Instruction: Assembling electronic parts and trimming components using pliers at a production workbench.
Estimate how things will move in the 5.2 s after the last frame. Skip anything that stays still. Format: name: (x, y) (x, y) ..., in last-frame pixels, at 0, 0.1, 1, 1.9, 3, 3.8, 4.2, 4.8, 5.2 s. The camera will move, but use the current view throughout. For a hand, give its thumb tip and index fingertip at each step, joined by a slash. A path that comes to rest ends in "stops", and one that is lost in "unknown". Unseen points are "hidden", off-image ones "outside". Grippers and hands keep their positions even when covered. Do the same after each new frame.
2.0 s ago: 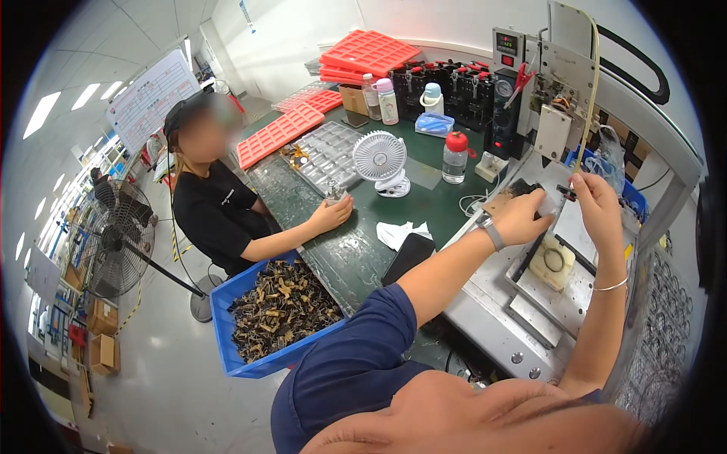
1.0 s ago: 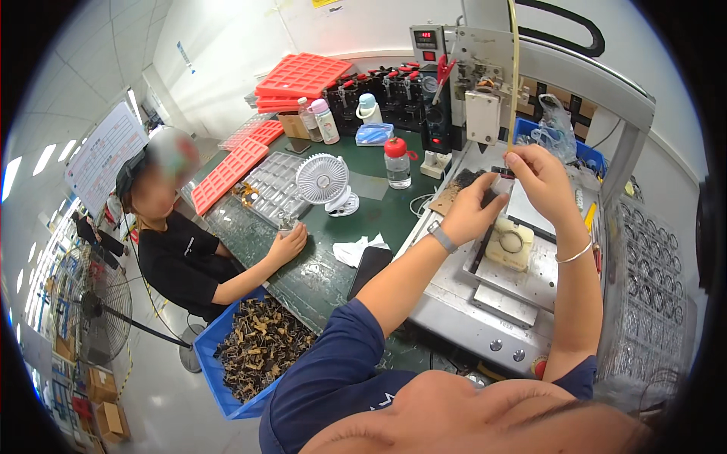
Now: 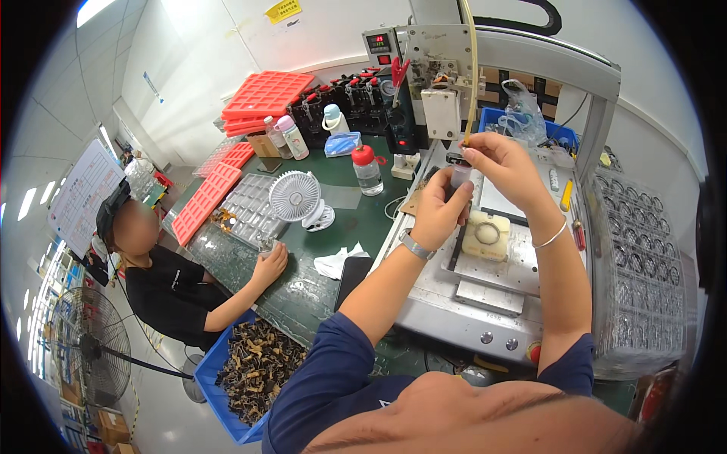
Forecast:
translucent glue syringe with black contents: (457, 182) (457, 182) (455, 180) (449, 179) (454, 182) (444, 197) (449, 199) (448, 192) (449, 192)
left hand: (466, 183)/(464, 180) (465, 183)/(465, 182) (468, 183)/(461, 167) (461, 180)/(455, 166) (465, 183)/(463, 178) (445, 170)/(468, 179) (457, 182)/(467, 178) (456, 180)/(461, 175) (450, 172)/(468, 173)
right hand: (466, 153)/(463, 147) (466, 154)/(463, 147) (466, 154)/(457, 147) (453, 155)/(453, 152) (457, 151)/(454, 153) (446, 141)/(455, 151) (437, 126)/(444, 149) (430, 146)/(466, 153) (435, 133)/(464, 144)

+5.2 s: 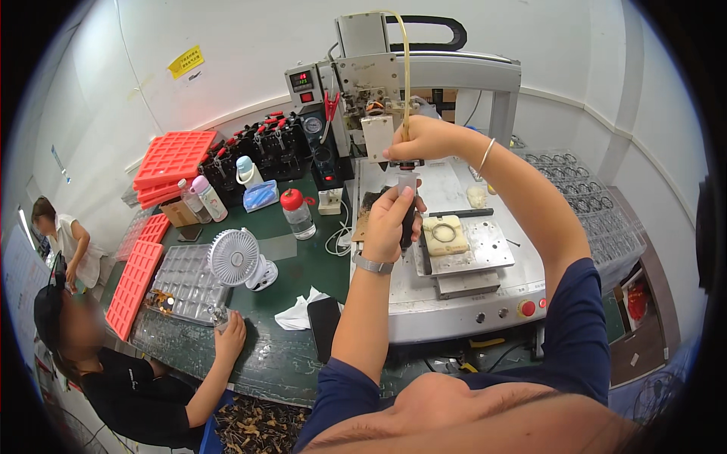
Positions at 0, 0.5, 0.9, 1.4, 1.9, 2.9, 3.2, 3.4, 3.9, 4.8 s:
translucent glue syringe with black contents: (407, 205) (403, 206) (398, 195) (395, 199) (410, 155) (413, 120) (414, 123) (415, 122) (414, 117) (416, 115)
black syringe adapter on yellow air hose: (407, 163) (401, 169) (400, 172) (395, 181) (411, 131) (414, 109) stops
left hand: (405, 187)/(418, 185) (402, 187)/(412, 189) (408, 189)/(407, 191) (408, 193)/(403, 197) (423, 167)/(409, 168) (424, 124)/(416, 131) (426, 129)/(418, 134) (426, 127)/(419, 134) (427, 127)/(422, 133) (427, 123)/(427, 130)
right hand: (384, 156)/(408, 160) (378, 162)/(406, 166) (376, 163)/(402, 167) (371, 170)/(394, 174) (393, 127)/(405, 140) (393, 93)/(408, 106) (396, 93)/(414, 104) (396, 94)/(415, 103) (393, 94)/(418, 103) (390, 92)/(414, 102)

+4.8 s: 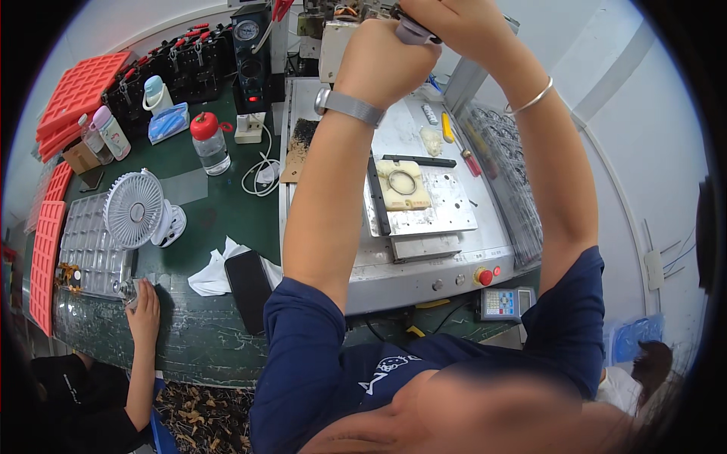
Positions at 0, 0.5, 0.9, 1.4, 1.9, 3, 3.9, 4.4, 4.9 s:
translucent glue syringe with black contents: (410, 35) (420, 49) (420, 45) (387, 54) (353, 71) (375, 46) (405, 52) (427, 62) (439, 65)
black syringe adapter on yellow air hose: (418, 26) (427, 40) (431, 33) (399, 24) (368, 33) (389, 25) (422, 33) (451, 32) (456, 37)
pliers with yellow and black handles: (423, 319) (423, 319) (423, 319) (423, 319) (423, 319) (560, 241) (483, 76) (506, 76) (507, 76)
left hand: (425, 49)/(418, 57) (437, 68)/(421, 69) (454, 65)/(434, 67) (420, 56)/(402, 57) (384, 63)/(376, 67) (403, 52)/(382, 57) (426, 61)/(402, 51) (457, 69)/(439, 68) (468, 75)/(450, 73)
right hand: outside/(421, 18) (413, 13)/(437, 36) (414, 9)/(432, 33) outside/(460, 38) (484, 326)/(495, 318) (538, 267)/(531, 213) (476, 105)/(474, 81) (502, 102)/(477, 74) (507, 98)/(474, 74)

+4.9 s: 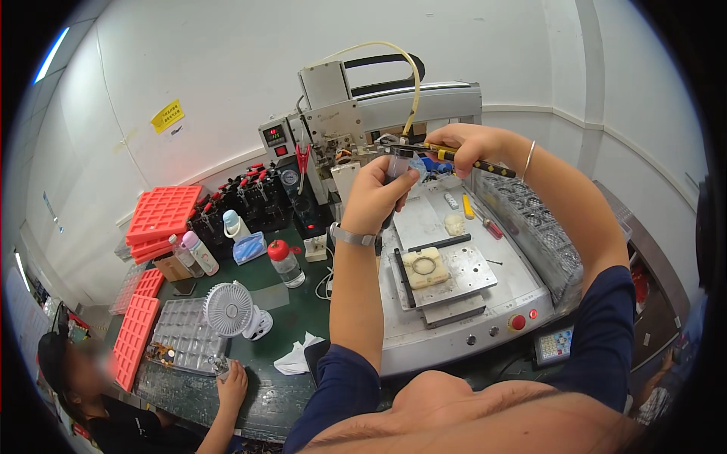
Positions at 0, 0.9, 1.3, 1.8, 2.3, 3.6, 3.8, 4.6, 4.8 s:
translucent glue syringe with black contents: (395, 176) (387, 169) (353, 169) (357, 167) (356, 166) (389, 159) (392, 160) (393, 167) (384, 170)
black syringe adapter on yellow air hose: (401, 149) (401, 139) (393, 139) (390, 141) (386, 148) (404, 128) (405, 132) (400, 147) (395, 155)
pliers with yellow and black handles: (448, 154) (446, 148) (442, 146) (436, 154) (431, 162) (442, 136) (444, 140) (439, 162) (434, 166)
left hand: (415, 173)/(407, 177) (410, 170)/(404, 165) (379, 164)/(372, 166) (385, 150)/(381, 153) (382, 157)/(379, 159) (396, 163)/(394, 151) (406, 167)/(400, 157) (406, 170)/(391, 172) (393, 174)/(380, 176)
right hand: (454, 171)/(434, 164) (469, 166)/(431, 163) (460, 166)/(427, 158) (449, 177)/(420, 161) (442, 186)/(417, 169) (447, 152)/(418, 119) (450, 157)/(425, 134) (449, 183)/(433, 154) (445, 184)/(429, 154)

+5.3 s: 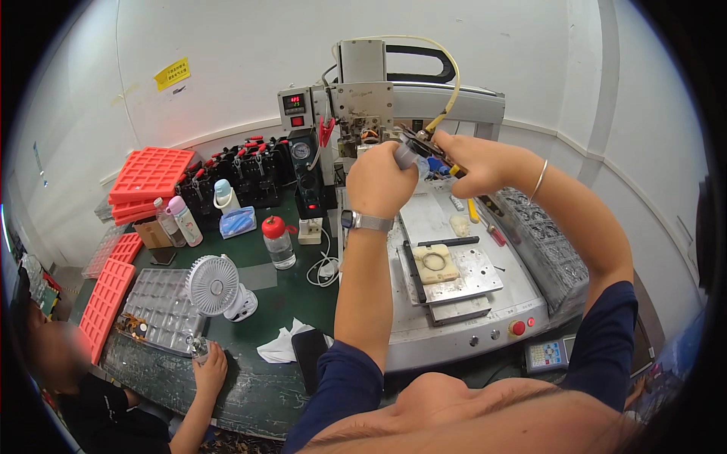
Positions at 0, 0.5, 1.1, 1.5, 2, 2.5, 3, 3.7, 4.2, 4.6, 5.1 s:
translucent glue syringe with black contents: (404, 157) (402, 155) (410, 158) (414, 163) (417, 165) (425, 181) (434, 181) (432, 175) (446, 184) (440, 171) (443, 176)
black syringe adapter on yellow air hose: (418, 143) (413, 144) (423, 149) (428, 157) (430, 158) (447, 172) (453, 176) (450, 167) (463, 175) (456, 160) (458, 165)
pliers with yellow and black handles: (451, 167) (446, 171) (451, 178) (455, 188) (453, 192) (472, 184) (473, 192) (469, 191) (486, 185) (481, 182) (481, 189)
left hand: (406, 165)/(397, 164) (399, 161)/(394, 164) (411, 166)/(406, 165) (417, 171)/(405, 172) (423, 173)/(407, 173) (440, 199)/(426, 194) (450, 197)/(433, 192) (439, 187)/(428, 186) (456, 201)/(441, 199) (450, 184)/(439, 183) (453, 190)/(441, 192)
right hand: (458, 190)/(446, 155) (447, 185)/(446, 153) (454, 197)/(449, 166) (455, 208)/(451, 178) (450, 207)/(454, 177) (477, 197)/(469, 163) (475, 203)/(471, 170) (469, 204)/(471, 173) (495, 197)/(475, 162) (482, 194)/(478, 161) (485, 200)/(479, 165)

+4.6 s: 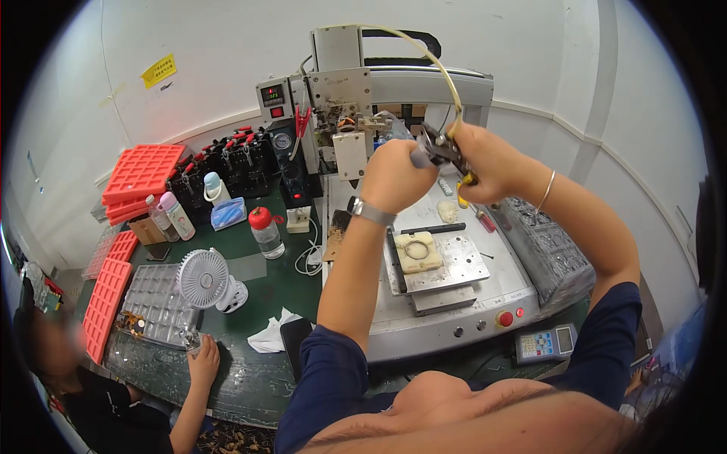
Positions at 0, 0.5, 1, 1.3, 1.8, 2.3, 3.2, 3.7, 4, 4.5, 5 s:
translucent glue syringe with black contents: (419, 158) (421, 163) (427, 176) (425, 172) (423, 169) (430, 154) (434, 145) (451, 164) (442, 161) (450, 158) (432, 154)
black syringe adapter on yellow air hose: (435, 146) (436, 151) (444, 167) (443, 167) (438, 162) (441, 146) (442, 127) (462, 148) (456, 145) (463, 145) (447, 140)
pliers with yellow and black handles: (462, 169) (463, 176) (464, 187) (459, 186) (457, 185) (464, 176) (496, 138) (499, 168) (491, 171) (493, 174) (479, 170)
left hand: (430, 171)/(418, 171) (432, 178)/(420, 180) (427, 188)/(418, 188) (425, 183)/(418, 182) (419, 178)/(415, 182) (424, 159)/(422, 164) (451, 155)/(432, 153) (465, 173)/(448, 167) (460, 172)/(444, 168) (453, 168)/(442, 163) (444, 164)/(428, 160)
right hand: (464, 181)/(458, 147) (467, 187)/(460, 150) (472, 200)/(452, 161) (462, 196)/(455, 158) (461, 197)/(452, 162) (466, 193)/(469, 164) (498, 159)/(494, 132) (502, 184)/(484, 147) (494, 189)/(477, 148) (491, 189)/(477, 148) (480, 188)/(475, 151)

